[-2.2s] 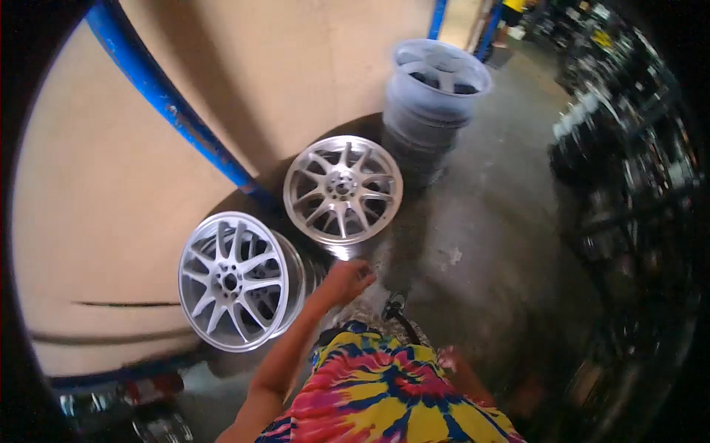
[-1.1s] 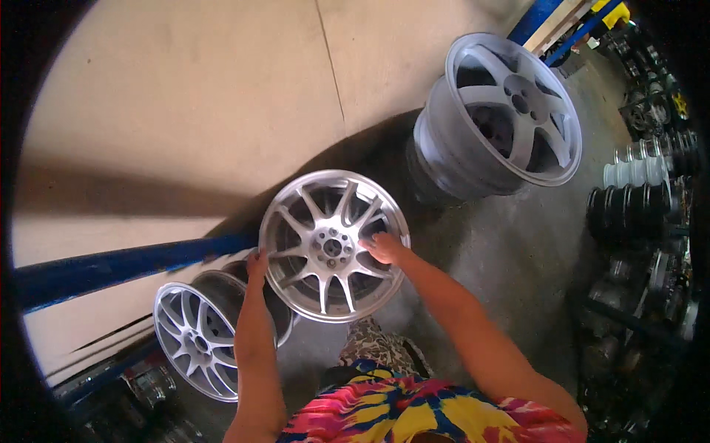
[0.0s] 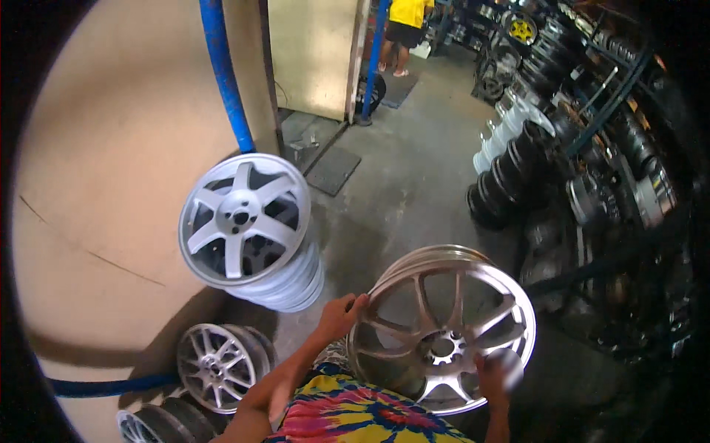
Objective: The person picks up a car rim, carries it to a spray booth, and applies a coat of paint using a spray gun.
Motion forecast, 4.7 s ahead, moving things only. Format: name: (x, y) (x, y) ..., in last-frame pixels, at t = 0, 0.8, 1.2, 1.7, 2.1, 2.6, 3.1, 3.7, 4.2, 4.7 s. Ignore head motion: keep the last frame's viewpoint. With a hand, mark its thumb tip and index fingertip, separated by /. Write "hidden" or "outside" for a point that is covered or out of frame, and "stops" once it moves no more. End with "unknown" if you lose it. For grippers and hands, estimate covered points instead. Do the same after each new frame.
silver-white ten-spoke car rim: (443, 336) (444, 79) (386, 36) (316, 17) (271, 11) (205, 34) (149, 61) (99, 107) (62, 153) (40, 196)
left hand: (364, 297)/(357, 308) (385, 113)/(380, 125) (345, 85)/(345, 96) (289, 63)/(291, 72) (254, 59)/(259, 66) (198, 75)/(204, 82) (148, 98)/(154, 103) (106, 139)/(112, 142) (75, 185)/(80, 187) (58, 225)/(63, 225)
right hand: (475, 358)/(480, 363) (486, 159)/(489, 162) (429, 86)/(430, 85) (358, 46)/(361, 47) (301, 32)/(302, 33) (231, 43)/(229, 44) (172, 66)/(170, 67) (119, 107)/(117, 109) (80, 153)/(79, 156) (56, 197)/(54, 200)

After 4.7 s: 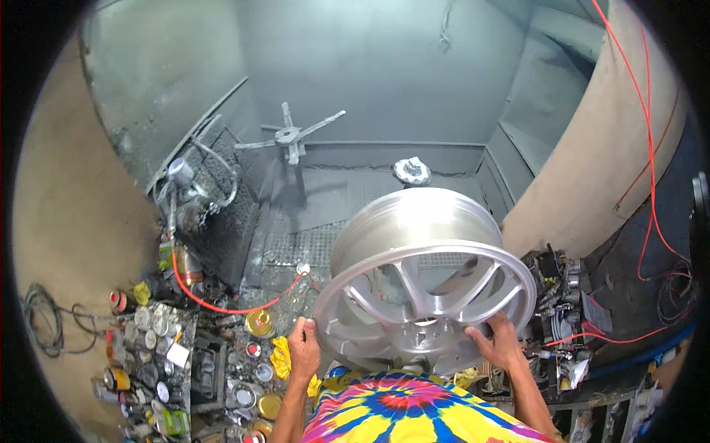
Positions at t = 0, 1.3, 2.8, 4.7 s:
silver-white ten-spoke car rim: (425, 296) (416, 139) (310, 135) (409, 145)
paint spray gun with cup: (181, 181) (181, 181) (184, 179) (435, 133)
left hand: (312, 318)/(309, 332) (354, 153)/(345, 168) (191, 214)/(192, 226) (404, 165)/(404, 162)
right hand: (469, 331)/(477, 313) (440, 169)/(453, 187) (218, 180)/(223, 173) (437, 168)/(442, 173)

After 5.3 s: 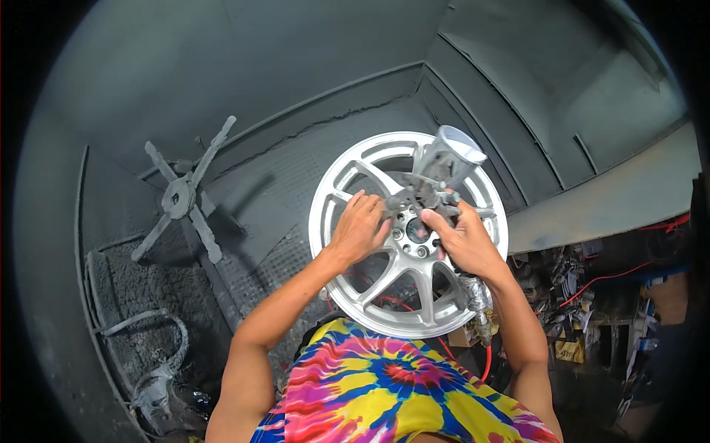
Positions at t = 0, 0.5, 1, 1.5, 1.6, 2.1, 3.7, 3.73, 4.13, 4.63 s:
silver-white ten-spoke car rim: (410, 233) (414, 231) (429, 234) (429, 234) (431, 233) (417, 231) (421, 231) (421, 231) (426, 233) (435, 227)
paint spray gun with cup: (435, 183) (428, 124) (543, 264) (474, 295) (468, 290) (429, 294) (425, 238) (423, 236) (397, 177) (514, 174)
left hand: (388, 222)/(390, 207) (368, 217)/(363, 197) (363, 214)/(358, 198) (367, 264)/(361, 254) (381, 286)/(375, 281) (361, 308)/(361, 320) (377, 274)/(370, 224) (375, 281)/(367, 229) (346, 241)/(342, 237) (360, 245)/(361, 231)
right hand: (423, 213)/(425, 205) (414, 147)/(419, 142) (525, 287)/(527, 272) (443, 337)/(444, 330) (441, 335)/(440, 321) (419, 346)/(416, 316) (418, 282)/(417, 273) (414, 280)/(413, 272) (389, 210)/(391, 204) (497, 196)/(498, 193)

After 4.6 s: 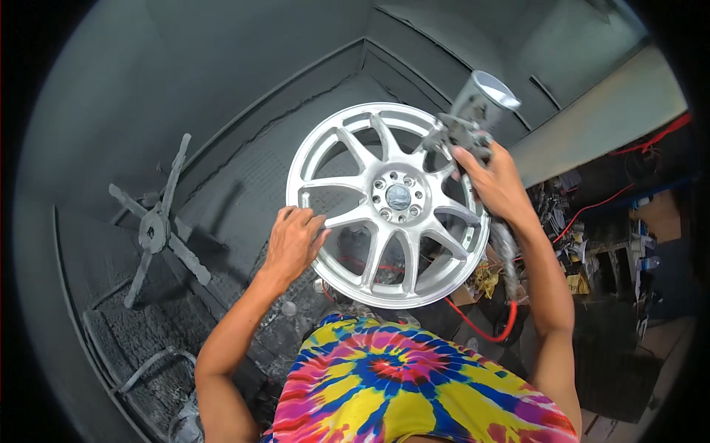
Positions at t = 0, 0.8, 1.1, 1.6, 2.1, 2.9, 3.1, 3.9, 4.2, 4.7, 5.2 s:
silver-white ten-spoke car rim: (393, 202) (380, 201) (379, 198) (382, 203) (382, 202) (377, 194) (378, 194) (366, 194) (360, 189) (360, 180) (349, 173)
paint spray gun with cup: (469, 125) (490, 193) (461, 171) (435, 180) (477, 178) (519, 180) (518, 192) (497, 219) (501, 205) (514, 221) (563, 238)
left hand: (327, 233)/(324, 220) (442, 295)/(441, 277) (416, 268)/(416, 257) (365, 236)/(365, 227) (274, 212)/(273, 224) (326, 297)/(327, 298) (301, 273)/(304, 279) (360, 302)/(364, 301) (360, 299)/(362, 300) (336, 279)/(339, 280) (303, 256)/(315, 252)
right hand: (456, 153)/(458, 148) (475, 232)/(478, 217) (450, 206)/(451, 193) (429, 215)/(429, 203) (469, 222)/(471, 206) (507, 218)/(507, 205) (510, 230)/(511, 221) (480, 258)/(480, 250) (479, 242)/(484, 223) (497, 266)/(494, 255) (543, 269)/(540, 255)

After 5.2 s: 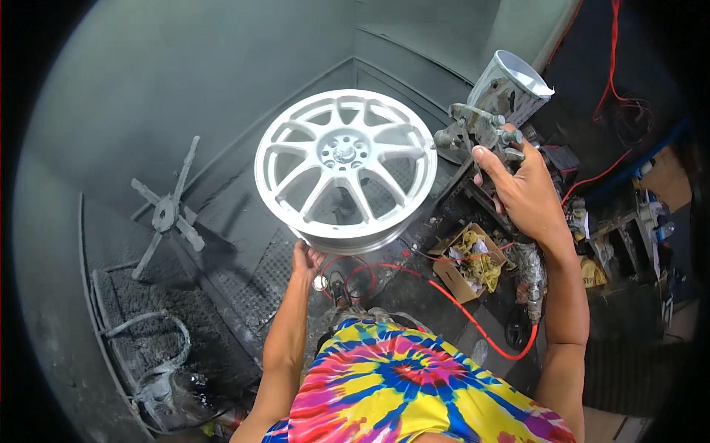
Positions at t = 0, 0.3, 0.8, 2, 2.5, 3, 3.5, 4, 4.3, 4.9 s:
paint spray gun with cup: (490, 119) (517, 170) (497, 203) (473, 140) (491, 158) (475, 154) (462, 128) (471, 138) (449, 144) (471, 145)
left hand: (302, 240)/(314, 239) (342, 241)/(359, 240) (323, 240)/(338, 240) (298, 244)/(321, 238) (273, 202)/(295, 199) (303, 236)/(325, 233) (310, 238)/(328, 239) (282, 217)/(292, 218) (290, 237)/(313, 237) (311, 245)/(333, 247)
right hand: (478, 149)/(481, 149) (500, 202)/(498, 201) (479, 236)/(480, 224) (460, 166)/(460, 161) (471, 182)/(474, 181) (452, 170)/(459, 170) (441, 149)/(448, 146) (452, 156)/(456, 157) (427, 168)/(431, 167) (452, 164)/(457, 165)

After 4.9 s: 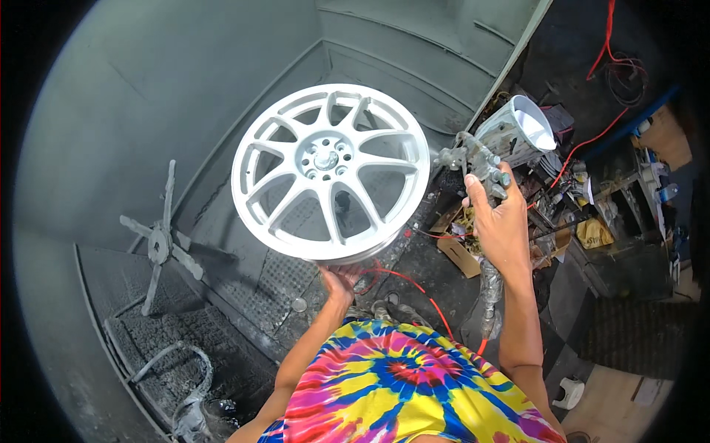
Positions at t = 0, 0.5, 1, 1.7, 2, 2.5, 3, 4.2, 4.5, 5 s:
paint spray gun with cup: (494, 151) (482, 148) (486, 132) (495, 131) (482, 126) (472, 138) (502, 165) (354, 177) (331, 173) (355, 150)
left hand: (316, 259)/(339, 255) (285, 250)/(304, 244) (321, 257)/(343, 251) (288, 250)/(307, 245) (313, 257)/(330, 251) (276, 231)/(289, 229) (281, 250)/(296, 245) (290, 241)/(298, 238) (299, 245)/(310, 241) (344, 252)/(355, 250)
right hand: (473, 177)/(476, 175) (459, 181)/(464, 175) (464, 160)/(469, 158) (473, 158)/(478, 155) (466, 153)/(469, 150) (446, 172)/(452, 165) (488, 192)/(490, 184) (357, 226)/(364, 212) (329, 229)/(335, 208) (348, 197)/(356, 186)

